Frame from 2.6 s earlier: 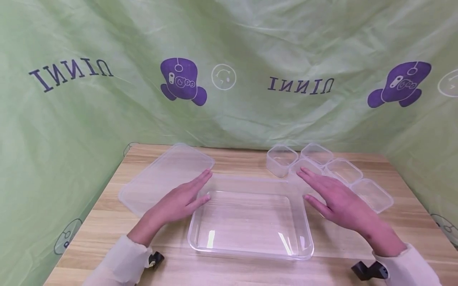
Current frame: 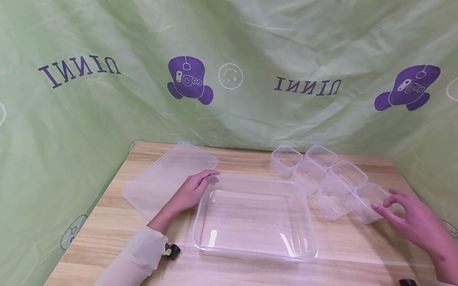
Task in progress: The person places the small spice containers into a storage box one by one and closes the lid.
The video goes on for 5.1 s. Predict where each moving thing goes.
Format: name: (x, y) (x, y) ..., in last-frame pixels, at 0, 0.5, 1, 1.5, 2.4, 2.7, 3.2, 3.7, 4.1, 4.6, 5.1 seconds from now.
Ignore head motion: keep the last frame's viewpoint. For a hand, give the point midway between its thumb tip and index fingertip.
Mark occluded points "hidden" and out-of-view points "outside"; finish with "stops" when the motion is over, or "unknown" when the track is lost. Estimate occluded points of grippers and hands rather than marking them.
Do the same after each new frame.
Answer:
small clear plastic container: (370, 203) (370, 205) (371, 205) (374, 205) (389, 197) (393, 193) (384, 188) (364, 184) (341, 186) (321, 186) (306, 187)
right hand: (381, 210) (384, 218) (385, 218) (387, 217) (410, 209) (415, 205) (399, 201) (379, 201) (358, 202) (338, 202) (323, 201)

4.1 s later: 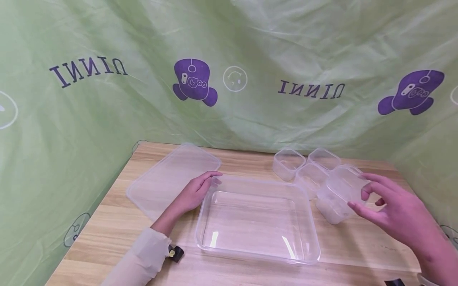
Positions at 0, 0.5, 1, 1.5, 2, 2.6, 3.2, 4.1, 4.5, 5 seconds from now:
small clear plastic container: (344, 188) (324, 188) (310, 188) (302, 190) (296, 195) (294, 198) (293, 201) stops
right hand: (361, 206) (341, 205) (326, 204) (318, 204) (312, 209) (310, 210) (308, 211) (306, 214) stops

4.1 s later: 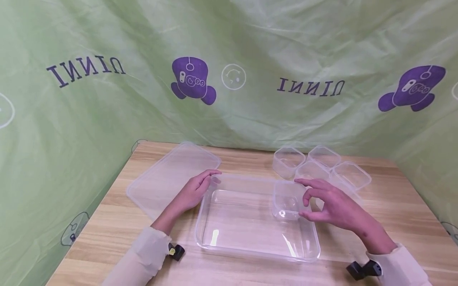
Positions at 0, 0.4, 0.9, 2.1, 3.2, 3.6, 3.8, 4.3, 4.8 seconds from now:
right hand: (306, 212) (306, 212) (305, 213) (307, 200) (342, 208) (345, 211) (347, 212) (349, 216) (350, 216)

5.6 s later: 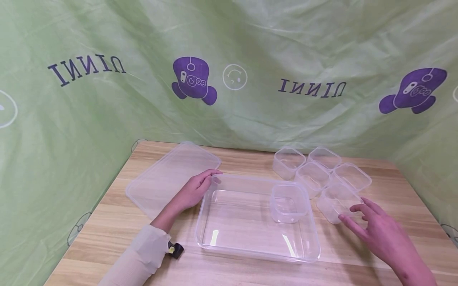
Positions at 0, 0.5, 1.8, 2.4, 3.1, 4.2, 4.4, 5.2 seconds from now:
small clear plastic container: (339, 202) (338, 202) (340, 199) (338, 197) (336, 195) (314, 211) (311, 212) (303, 221)
right hand: (348, 216) (347, 217) (350, 214) (351, 215) (352, 215) (332, 231) (329, 233) (318, 238)

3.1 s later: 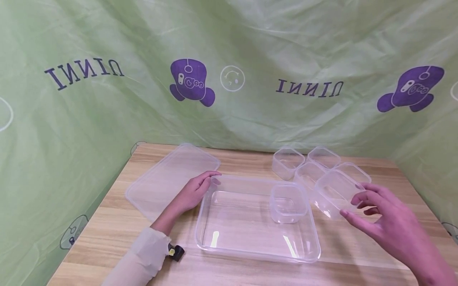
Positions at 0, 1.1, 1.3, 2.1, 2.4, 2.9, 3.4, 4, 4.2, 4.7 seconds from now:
small clear plastic container: (334, 195) (312, 210) (309, 211) (301, 221) (299, 224) (296, 228) (296, 230) (295, 233) stops
right hand: (351, 214) (331, 231) (329, 233) (317, 238) (319, 244) (315, 245) (314, 248) (315, 248) (316, 250) (314, 255)

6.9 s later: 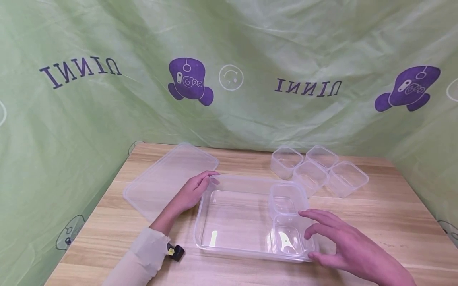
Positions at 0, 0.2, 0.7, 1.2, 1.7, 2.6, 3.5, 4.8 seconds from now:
right hand: (309, 252) (308, 242) (314, 219) (325, 204) (349, 189) (359, 185) (355, 187) (358, 190)

